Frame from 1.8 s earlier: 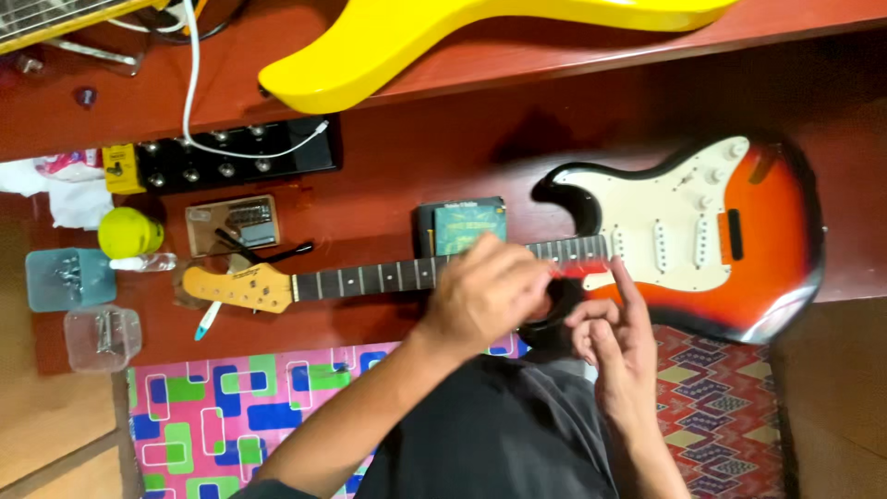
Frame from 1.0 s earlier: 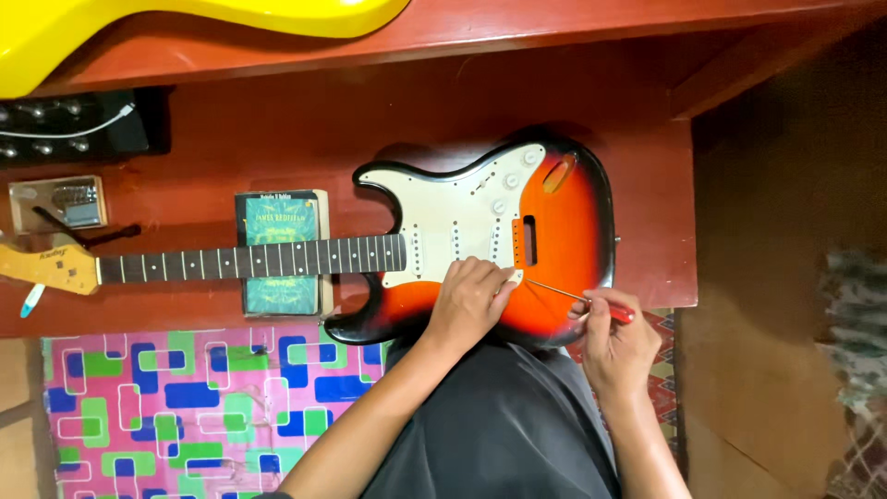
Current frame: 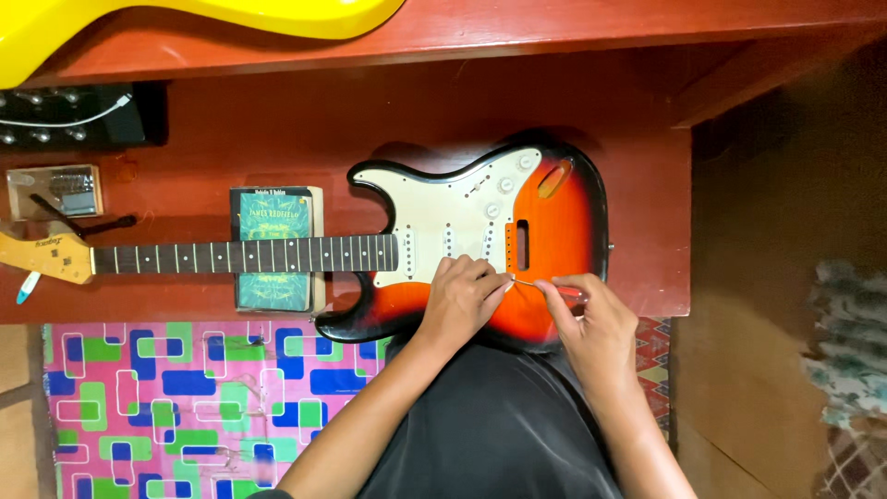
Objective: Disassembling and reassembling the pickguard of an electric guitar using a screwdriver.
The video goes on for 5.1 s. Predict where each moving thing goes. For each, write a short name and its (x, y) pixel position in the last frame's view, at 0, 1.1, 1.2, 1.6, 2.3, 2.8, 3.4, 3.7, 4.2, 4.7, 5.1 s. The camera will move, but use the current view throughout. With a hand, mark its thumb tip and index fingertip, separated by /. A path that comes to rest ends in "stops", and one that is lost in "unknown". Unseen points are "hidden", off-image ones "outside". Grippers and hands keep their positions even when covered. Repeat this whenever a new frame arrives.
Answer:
red-handled screwdriver: (549, 287) (547, 285) (550, 291) (545, 287) (551, 278) (555, 278) (539, 282) (323, 338) (27, 440) outside outside
left hand: (505, 284)/(509, 282) (554, 294)/(566, 285) (566, 307)/(572, 297) (559, 303)/(559, 289) (561, 291)/(564, 275) (561, 291)/(566, 276) (538, 305)/(546, 277) (288, 366)/(298, 346) (7, 429)/(46, 405) outside outside
right hand: (542, 287)/(553, 285) (555, 289)/(548, 289) (552, 288)/(554, 291) (545, 286)/(549, 280) (543, 281)/(542, 280) (546, 278)/(549, 285) (536, 277)/(545, 276) (343, 345)/(350, 344) (25, 475)/(25, 446) outside outside

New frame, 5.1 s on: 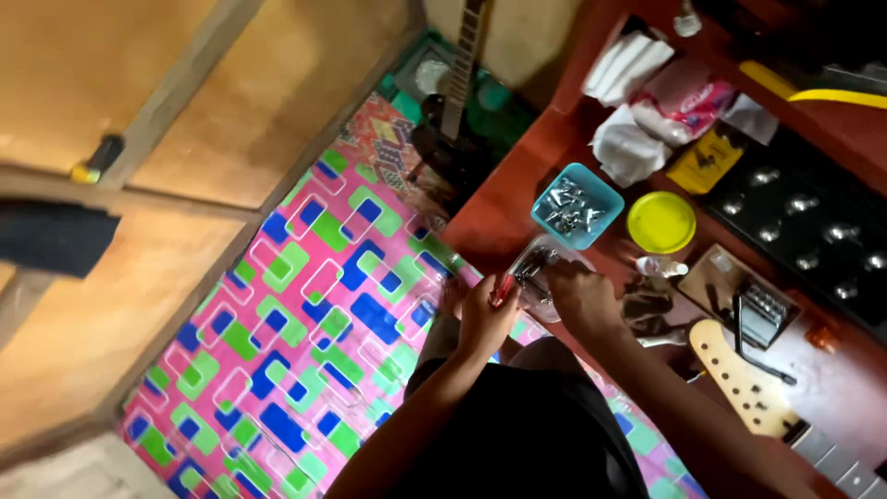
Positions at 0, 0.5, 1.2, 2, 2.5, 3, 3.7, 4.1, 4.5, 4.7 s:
red-handled screwdriver: (504, 288) (525, 276) (517, 244) (641, 266) (632, 224) (604, 222) (608, 229) (637, 250) (723, 360) (809, 482)
small silver screws: hidden hidden hidden (573, 276) (553, 228) (540, 236) (545, 240) (573, 259) (653, 360) hidden
left hand: (519, 289)/(516, 290) (540, 280)/(526, 277) (533, 249)/(529, 258) (604, 227)/(646, 241) (574, 181)/(617, 184) (562, 187)/(603, 190) (568, 194)/(606, 197) (597, 210)/(639, 226) (690, 313)/(727, 337) (765, 421)/(816, 459)
right hand: (558, 276)/(551, 279) (565, 279)/(566, 275) (588, 272)/(598, 270) (574, 288)/(577, 274) (626, 292)/(631, 285) (616, 271)/(614, 273) (609, 271)/(618, 277) (576, 305)/(582, 290) (647, 380)/(659, 368) (721, 481)/(735, 453)

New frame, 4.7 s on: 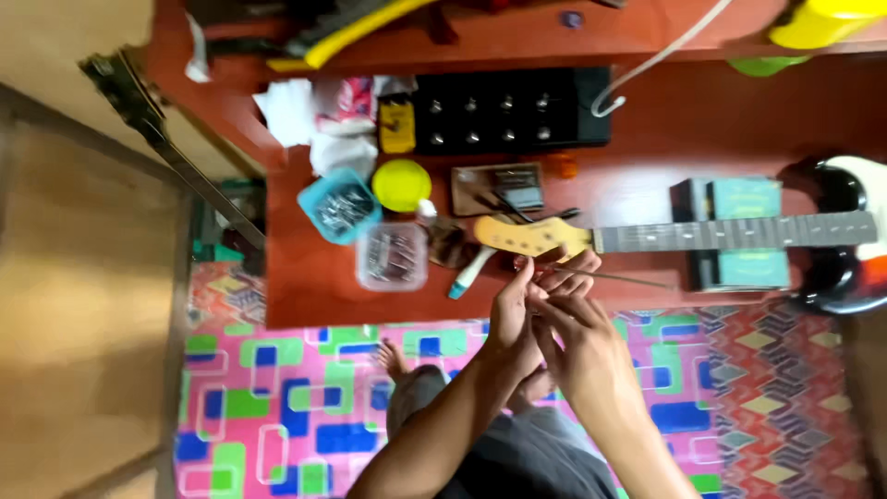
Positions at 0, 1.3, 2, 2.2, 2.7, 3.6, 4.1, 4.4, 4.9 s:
red-handled screwdriver: (585, 273) (731, 186) (769, 202) (818, 186) (875, 200) outside outside outside outside
left hand: (532, 260)/(577, 255) (708, 188)/(714, 177) (758, 207)/(751, 194) (820, 190)/(798, 181) (878, 204)/(853, 193) outside outside (876, 260)/(881, 253) outside
right hand: (535, 326)/(527, 298) (751, 205)/(744, 206) outside outside outside outside outside outside outside

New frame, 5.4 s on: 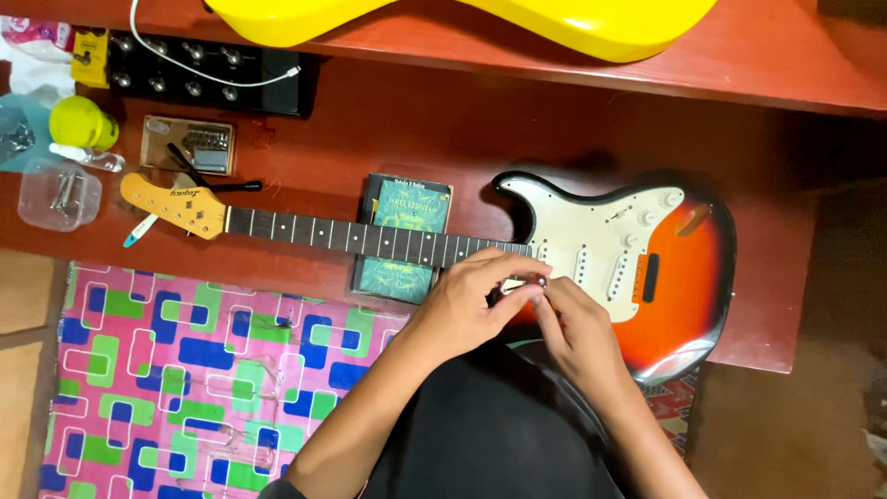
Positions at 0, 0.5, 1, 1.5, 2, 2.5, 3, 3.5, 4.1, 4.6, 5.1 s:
red-handled screwdriver: (532, 281) (555, 299) (534, 285) (528, 280) (532, 281) (425, 181) (334, 191) (367, 198) (381, 209) (387, 247) (399, 253)
sunburst electric guitar: (542, 261) (542, 261) (542, 261) (542, 261) (542, 261) (542, 261) (542, 261) (542, 261) (542, 261) (525, 260) (524, 271)
left hand: (534, 289)/(547, 268) (567, 318)/(569, 289) (536, 298)/(540, 271) (542, 293)/(555, 280) (544, 302)/(545, 298) (432, 189)/(452, 169) (335, 201)/(356, 185) (377, 199)/(388, 219) (386, 216)/(397, 228) (408, 257)/(413, 225) (403, 271)/(412, 238)
right hand: (535, 296)/(530, 302) (546, 298)/(554, 296) (567, 297)/(562, 298) (558, 293)/(566, 295) (566, 312)/(572, 309) (470, 212)/(476, 208) (422, 220)/(419, 220) (518, 191)/(537, 178) (514, 183)/(530, 174) (474, 280)/(488, 234) (464, 282)/(477, 242)

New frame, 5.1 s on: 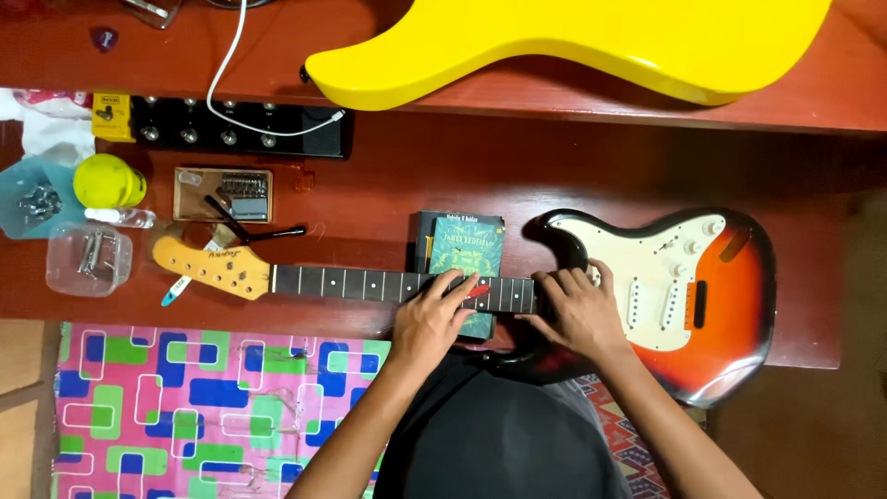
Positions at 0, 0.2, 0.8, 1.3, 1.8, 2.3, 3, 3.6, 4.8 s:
red-handled screwdriver: (464, 294) (460, 302) (442, 291) (612, 308) (615, 258) (603, 254) (592, 239) (617, 239) (594, 217)
left hand: (469, 311)/(477, 278) (464, 320)/(470, 285) (452, 296)/(452, 281) (606, 313)/(611, 274) (547, 247)/(551, 241) (543, 245)/(548, 238) (553, 232)/(562, 224) (641, 241)/(643, 224) (597, 233)/(603, 207)
right hand: (527, 315)/(537, 274) (519, 324)/(529, 283) (527, 336)/(533, 290) (613, 308)/(597, 298) (624, 260)/(615, 253) (612, 258)/(608, 249) (583, 236)/(605, 249) (612, 232)/(607, 247) (620, 228)/(630, 220)

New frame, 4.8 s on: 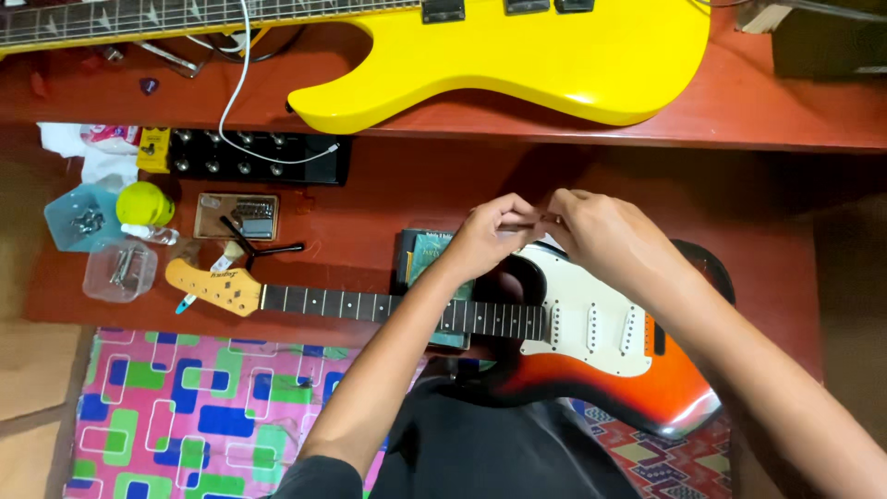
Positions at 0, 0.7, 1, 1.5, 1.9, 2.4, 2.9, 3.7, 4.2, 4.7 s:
red-handled screwdriver: (534, 222) (522, 242) (561, 246) (710, 218) (728, 405) (802, 328) (772, 272) (764, 257) (768, 254) (766, 242)
left hand: (539, 237)/(543, 214) (455, 238)/(470, 227) (424, 266)/(434, 260) (439, 264)/(442, 265) (655, 264)/(657, 261) (675, 249)/(675, 249) (671, 253)/(673, 252) (676, 253)/(678, 248) stops
right hand: (554, 229)/(563, 223) (533, 240)/(553, 236) (569, 235)/(599, 262) (790, 292)/(781, 256) (804, 428)/(765, 449) (856, 333)/(837, 347) (811, 272)/(806, 290) (788, 254)/(799, 273) (787, 252)/(803, 275) (775, 241)/(802, 256)

